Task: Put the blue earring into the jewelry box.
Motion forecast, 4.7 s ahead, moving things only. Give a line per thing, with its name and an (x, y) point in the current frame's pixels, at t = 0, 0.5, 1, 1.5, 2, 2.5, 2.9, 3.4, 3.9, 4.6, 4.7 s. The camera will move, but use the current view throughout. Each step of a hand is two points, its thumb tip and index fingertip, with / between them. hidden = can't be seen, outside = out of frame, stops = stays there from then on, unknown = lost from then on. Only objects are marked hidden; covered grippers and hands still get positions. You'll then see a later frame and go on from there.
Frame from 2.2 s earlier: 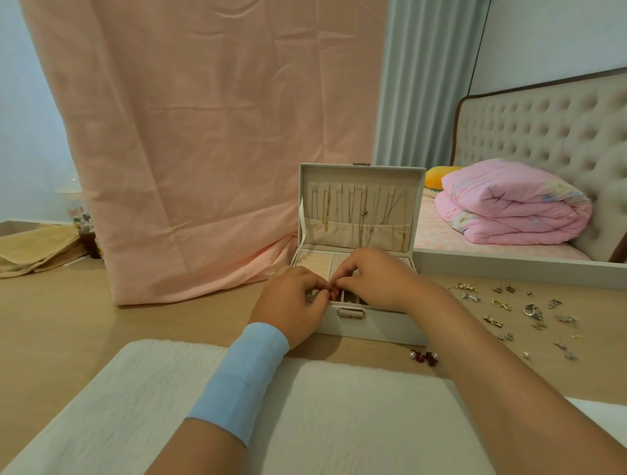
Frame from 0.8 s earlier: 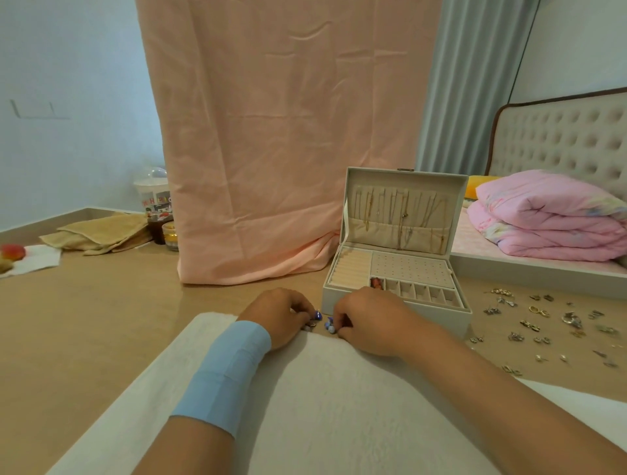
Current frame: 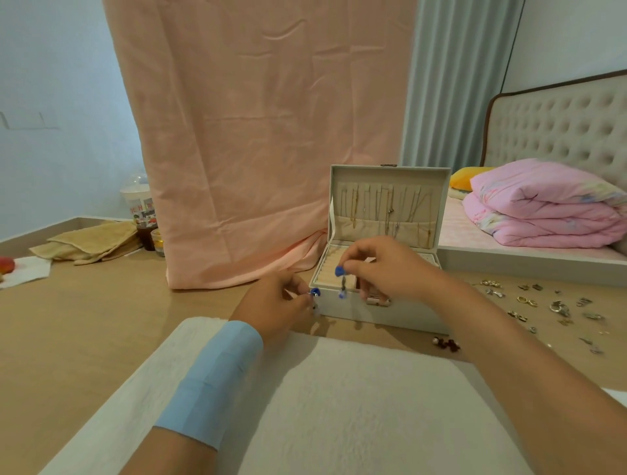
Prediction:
blue dangling earring: (341, 279) (382, 258) (380, 250) (381, 252) (384, 267) (379, 285) stops
blue dangling earring: (315, 296) (354, 269) (354, 272) (354, 273) (352, 273) (355, 274) (356, 275) (366, 254) (369, 247) (379, 244) (378, 247)
left hand: (309, 295)/(308, 296) (353, 258)/(355, 257) (373, 248)/(382, 245) (380, 250)/(379, 249) (363, 257)/(371, 255) (354, 266)/(352, 267) (354, 267)/(358, 263) (371, 242)/(372, 237) (374, 251)/(371, 245) (376, 237)/(384, 234) (375, 245)/(381, 238)
right hand: (344, 264)/(339, 268) (386, 246)/(376, 241) (387, 242)/(379, 237) (385, 241)/(380, 243) (385, 265)/(381, 262) (377, 280)/(368, 279) (384, 273)/(370, 281) (377, 244)/(371, 241) (380, 245)/(380, 242) (384, 242)/(376, 241) (382, 238)/(374, 245)

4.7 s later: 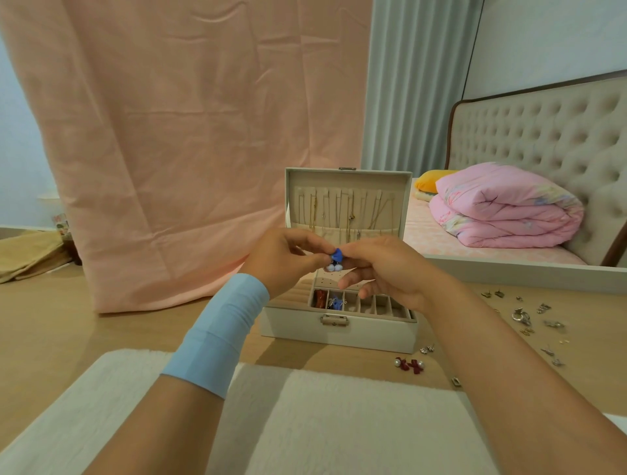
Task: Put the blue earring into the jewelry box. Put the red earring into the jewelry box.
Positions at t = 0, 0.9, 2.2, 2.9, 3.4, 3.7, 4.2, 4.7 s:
blue dangling earring: (336, 260) (341, 274) (339, 299) stops
left hand: (330, 258)/(336, 250) (339, 297)/(344, 300) (333, 299)/(333, 304) (335, 292)/(343, 299) (307, 269)/(324, 269) (336, 291)/(334, 285) (366, 281)/(361, 281) (415, 368)/(413, 366)
right hand: (338, 250)/(330, 257) (346, 267)/(338, 266) (339, 284)/(331, 291) (358, 273)/(337, 281) (351, 284)/(325, 280) (346, 285)/(327, 287) (379, 290)/(369, 289) (428, 371)/(411, 356)

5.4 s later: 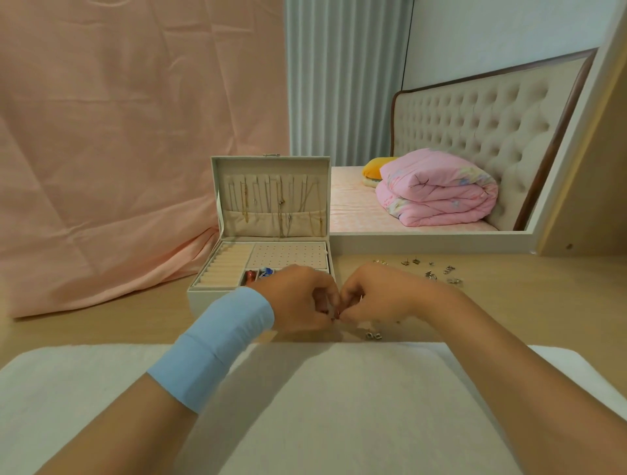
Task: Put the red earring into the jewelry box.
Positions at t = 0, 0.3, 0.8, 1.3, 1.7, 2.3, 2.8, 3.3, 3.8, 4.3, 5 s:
red pearl earring: (336, 316) (312, 274) (253, 232) (255, 222) (257, 229) (257, 245) stops
red pearl earring: (330, 312) hidden hidden hidden (246, 231) (241, 225) (252, 218) (257, 216) (263, 244) stops
left hand: (332, 316)/(336, 309) (306, 264)/(313, 265) (242, 227)/(249, 220) (248, 214)/(253, 215) (246, 214)/(251, 221) (238, 215)/(238, 223) (248, 211)/(253, 219) (251, 213)/(253, 211) (249, 245)/(263, 243) (246, 247)/(266, 240) (338, 260)/(344, 255)
right hand: (345, 318)/(342, 318) (316, 277)/(312, 278) (253, 224)/(250, 219) (254, 226)/(248, 215) (255, 224)/(253, 225) (253, 241)/(254, 243) (247, 222)/(248, 210) (258, 214)/(255, 212) (267, 242)/(263, 242) (275, 242)/(262, 244) (348, 273)/(342, 270)

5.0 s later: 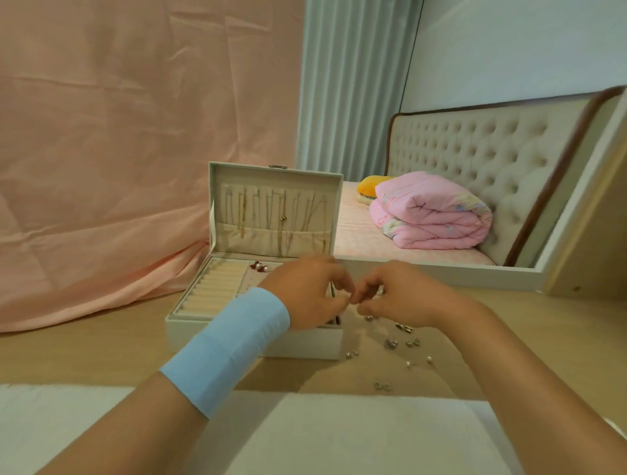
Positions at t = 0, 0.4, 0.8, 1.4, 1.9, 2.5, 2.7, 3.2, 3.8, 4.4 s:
small silver stud earring: (355, 353) (357, 352) (354, 304) hidden hidden hidden hidden hidden hidden (247, 255)
small silver stud earring: (349, 355) (349, 355) (349, 355) (346, 357) (331, 267) (257, 243) (252, 250) (260, 244) (248, 281) hidden
left hand: (348, 293)/(354, 287) (356, 314)/(355, 307) (358, 311)/(356, 300) (344, 301)/(348, 298) (321, 271)/(328, 264) (252, 241)/(257, 238) (250, 246)/(250, 249) (260, 244)/(261, 247) (238, 243)/(235, 241) (246, 250)/(245, 236)
right hand: (357, 308)/(350, 304) (358, 350)/(353, 348) (352, 305)/(353, 318) (346, 359)/(345, 354) (339, 278)/(334, 271) (255, 243)/(254, 248) (252, 248)/(247, 252) (264, 243)/(262, 237) (244, 277)/(242, 276) (248, 253)/(241, 242)

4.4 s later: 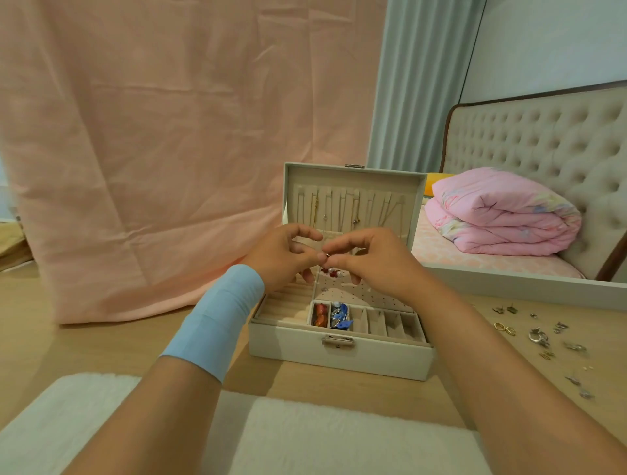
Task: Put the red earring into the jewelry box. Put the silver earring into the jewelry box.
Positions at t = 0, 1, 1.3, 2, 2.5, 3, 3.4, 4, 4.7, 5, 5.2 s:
small silver stud earring: (324, 260) (320, 288) (323, 291) stops
silver earring: (471, 335) (471, 335) (471, 335) (471, 335) (473, 327) (466, 305) (444, 295) (367, 250) (333, 258) (328, 273) (324, 276)
silver earring: (462, 337) (462, 337) (462, 337) (462, 337) (459, 334) (443, 310) (428, 286) hidden hidden hidden hidden
left hand: (324, 255)/(322, 240) (312, 281)/(324, 282) (316, 285)/(322, 285) (432, 296)/(435, 296) (461, 325)/(461, 313) (453, 296)/(456, 288) (419, 282)/(430, 282) (361, 251)/(365, 252) (319, 246)/(316, 250) (312, 238)/(311, 247) (317, 247)/(316, 245)
right hand: (327, 258)/(320, 247) (320, 288)/(320, 290) (337, 281)/(317, 284) (470, 307)/(449, 304) (473, 324)/(467, 331) (466, 313)/(455, 305) (435, 301)/(437, 294) (362, 261)/(368, 256) (330, 259)/(329, 259) (326, 271)/(327, 271) (319, 271)/(325, 270)

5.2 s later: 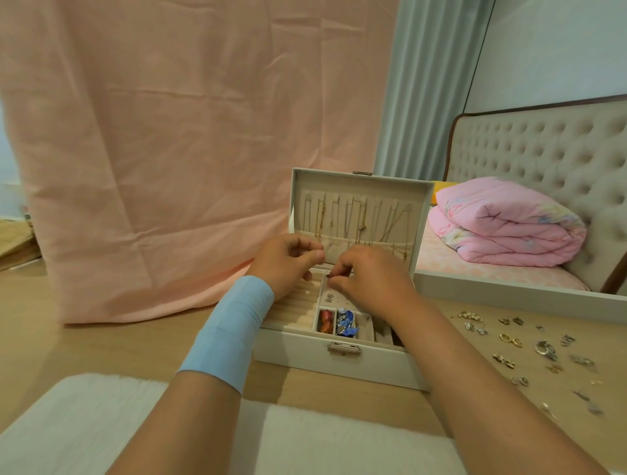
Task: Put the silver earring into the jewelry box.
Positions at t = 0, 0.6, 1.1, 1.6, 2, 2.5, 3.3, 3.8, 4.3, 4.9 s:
silver earring: hidden (333, 253) (343, 263) (336, 285) (337, 287) stops
silver flower earring: (485, 379) (485, 379) (485, 379) (485, 379) (485, 379) (485, 379) (473, 344) (473, 341) (460, 313) (369, 256)
silver flower earring: (492, 380) (492, 380) (492, 380) (492, 380) (492, 380) (492, 380) (492, 380) (492, 380) (481, 365) (381, 258)
left hand: (324, 252)/(322, 251) (333, 246)/(331, 250) (328, 265)/(333, 267) (325, 282)/(337, 282) (327, 284)/(337, 279) (426, 296)/(428, 293) (487, 358)/(488, 342) (475, 340)/(473, 336) (462, 316)/(468, 312) (370, 254)/(378, 254)
right hand: (325, 277)/(330, 276) (336, 255)/(330, 246) (342, 266)/(338, 261) (335, 284)/(333, 283) (349, 283)/(333, 286) (440, 306)/(430, 303) (477, 347)/(481, 352) (481, 332)/(479, 347) (485, 365)/(488, 367) (386, 265)/(382, 258)

